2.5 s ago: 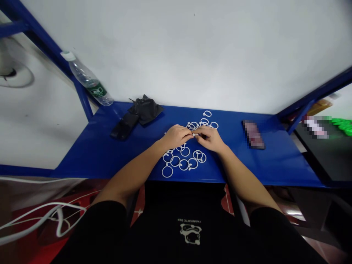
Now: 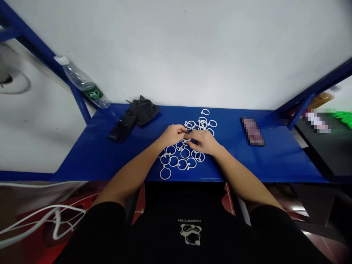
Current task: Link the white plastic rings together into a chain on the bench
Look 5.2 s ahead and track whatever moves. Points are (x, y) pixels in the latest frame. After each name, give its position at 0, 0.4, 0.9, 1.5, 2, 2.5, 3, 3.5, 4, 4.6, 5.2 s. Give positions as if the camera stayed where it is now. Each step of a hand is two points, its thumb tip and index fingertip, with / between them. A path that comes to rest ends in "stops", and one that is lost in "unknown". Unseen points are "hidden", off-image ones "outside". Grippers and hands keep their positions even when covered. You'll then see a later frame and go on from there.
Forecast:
white plastic ring: hidden hidden hidden hidden hidden (169, 141) (185, 134) (188, 134) (188, 135) (196, 125) (191, 120)
left hand: (183, 134)/(186, 134) (185, 136)/(187, 136) (187, 134)/(188, 137) (192, 137)/(188, 140) (188, 134)/(187, 132) (169, 145)/(168, 137) (187, 133)/(186, 133) (187, 133)/(190, 131) (182, 132)/(190, 134) (180, 143)/(181, 141) (183, 131)/(183, 133)
right hand: (188, 141)/(182, 140) (188, 143)/(185, 143) (191, 141)/(191, 141) (195, 138)/(193, 139) (197, 132)/(191, 131) (196, 127)/(194, 124) (188, 136)/(187, 134) (191, 135)/(192, 136) (190, 137)/(192, 139) (197, 126)/(199, 127) (189, 135)/(188, 136)

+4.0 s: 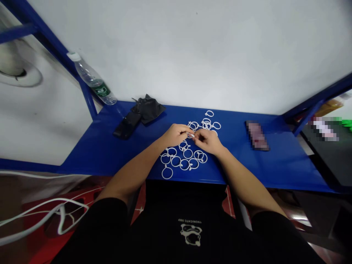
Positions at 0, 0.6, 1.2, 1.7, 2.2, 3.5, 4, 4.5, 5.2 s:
white plastic ring: (167, 173) (167, 173) (167, 173) (167, 173) (167, 173) (167, 173) (167, 173) (168, 161) (166, 160)
white plastic ring: (194, 164) (194, 164) (194, 164) (194, 164) (194, 164) (194, 164) hidden hidden (187, 149)
white plastic ring: (184, 165) (184, 165) (184, 165) (184, 165) (184, 165) (184, 165) hidden hidden (179, 150)
white plastic ring: (202, 158) (202, 158) (202, 158) (202, 158) (202, 158) (202, 158) (203, 161) (200, 147) (199, 145)
white plastic ring: (198, 155) (198, 155) (198, 155) (198, 155) (198, 155) (198, 155) hidden hidden (193, 143)
white plastic ring: (166, 158) (166, 158) (166, 158) (166, 158) (166, 158) (166, 158) (166, 158) (163, 148) hidden
white plastic ring: (192, 136) (200, 126) (196, 121) (196, 121) (196, 121) hidden hidden hidden hidden
left hand: (186, 133)/(194, 135) (183, 143)/(184, 142) (187, 131)/(187, 133) (192, 136)/(193, 137) (182, 141)/(185, 138) (185, 146)/(177, 142) (207, 165)/(206, 165) (203, 155)/(201, 154) (196, 146)/(194, 144)
right hand: (193, 138)/(195, 139) (201, 127)/(204, 128) (193, 136)/(191, 136) (198, 138)/(195, 140) (204, 129)/(200, 123) (201, 130)/(196, 130) (200, 131)/(195, 130) (204, 126)/(198, 124) (210, 128)/(205, 131)

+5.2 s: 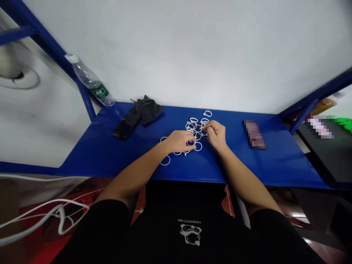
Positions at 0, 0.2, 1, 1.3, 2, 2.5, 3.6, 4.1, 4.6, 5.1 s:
white plastic ring: (197, 146) (197, 146) (197, 146) (197, 146) (194, 141) (195, 142) (203, 124) (204, 122) stops
white plastic ring: (191, 143) (193, 143) (190, 134) (192, 130) hidden hidden hidden hidden hidden hidden
left hand: (195, 146)/(193, 143) (194, 145)/(194, 145) (192, 132)/(195, 131) (188, 130)/(194, 128) (183, 128)/(190, 129) (183, 129)/(191, 128) (184, 131)/(186, 132) (178, 136)/(180, 137) (185, 129)/(187, 129) (185, 129)/(191, 128)
right hand: (208, 128)/(203, 131) (204, 126)/(201, 119) (203, 128)/(198, 125) (200, 135)/(194, 135) (192, 145)/(192, 141) (193, 146)/(191, 144) (204, 120)/(203, 120) (206, 121)/(206, 122) (207, 123)/(202, 122) (207, 125)/(202, 124)

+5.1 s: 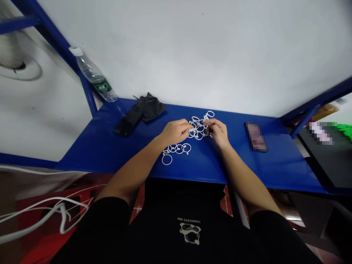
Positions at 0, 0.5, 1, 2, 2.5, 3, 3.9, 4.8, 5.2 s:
white plastic ring: (207, 121) (203, 128) hidden hidden hidden hidden hidden hidden hidden
white plastic ring: hidden hidden hidden (191, 138) (195, 144) (193, 149) stops
left hand: (187, 128)/(194, 128) (183, 129)/(189, 131) (182, 125)/(190, 128) (186, 137)/(187, 138) (189, 139)/(193, 138) (188, 139)/(188, 142) (188, 131)/(193, 130) (185, 134)/(188, 134) (184, 129)/(189, 133)
right hand: (209, 126)/(204, 124) (207, 129)/(201, 131) (198, 136)/(194, 135) (195, 142)/(191, 142) (201, 134)/(195, 135) (192, 148)/(191, 145) stops

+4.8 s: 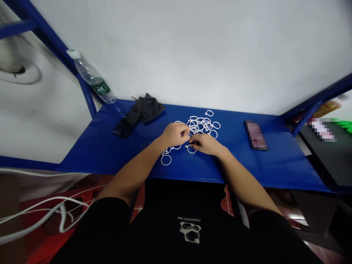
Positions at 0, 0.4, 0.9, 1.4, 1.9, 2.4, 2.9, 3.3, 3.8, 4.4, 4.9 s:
white plastic ring: (191, 149) (191, 149) (191, 149) (190, 148) (197, 137) (198, 136) (196, 137) (198, 135) (196, 135) (198, 133) (204, 128)
left hand: (184, 134)/(187, 134) (183, 129)/(188, 133) (186, 126)/(191, 124) (181, 142)/(181, 138) (184, 134)/(185, 130) (182, 122)/(185, 120) (181, 126)/(186, 125) (178, 124)/(183, 129) (181, 125)/(182, 125) (171, 134)/(168, 135) (174, 122)/(178, 125)
right hand: (192, 146)/(190, 145) (192, 146)/(190, 145) (193, 145)/(189, 144) (189, 148)/(186, 147) (196, 135)/(190, 132) (197, 135)/(196, 137) (198, 133)/(193, 131) (200, 131)/(196, 130) (198, 132)/(193, 130) (199, 130)/(194, 123) (200, 127)/(203, 127)

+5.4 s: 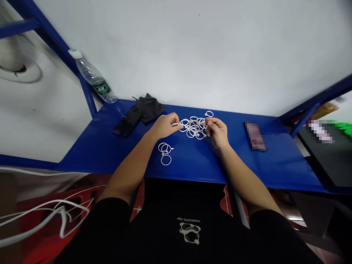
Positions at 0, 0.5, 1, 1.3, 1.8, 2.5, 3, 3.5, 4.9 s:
white plastic ring: (166, 149) (166, 149) (166, 149) (166, 149) (166, 149) (166, 149) (166, 149) (166, 149) (182, 139)
white plastic ring: (207, 123) (205, 127) (203, 130) (202, 121) (201, 115) stops
left hand: (182, 126)/(177, 124) (182, 125)/(183, 124) (182, 126)/(181, 125) (181, 123)/(181, 122) (179, 124)/(181, 123) (186, 133)/(189, 133) (185, 135)/(193, 133) (173, 147)/(172, 142) (186, 135)/(184, 139)
right hand: (207, 121)/(205, 120) (210, 126)/(206, 125) (210, 130)/(206, 133) (204, 127)/(199, 121) (197, 130)/(195, 127) (193, 135)/(191, 136) (191, 140)/(192, 142) (195, 130)/(198, 133) (185, 143)/(185, 144)

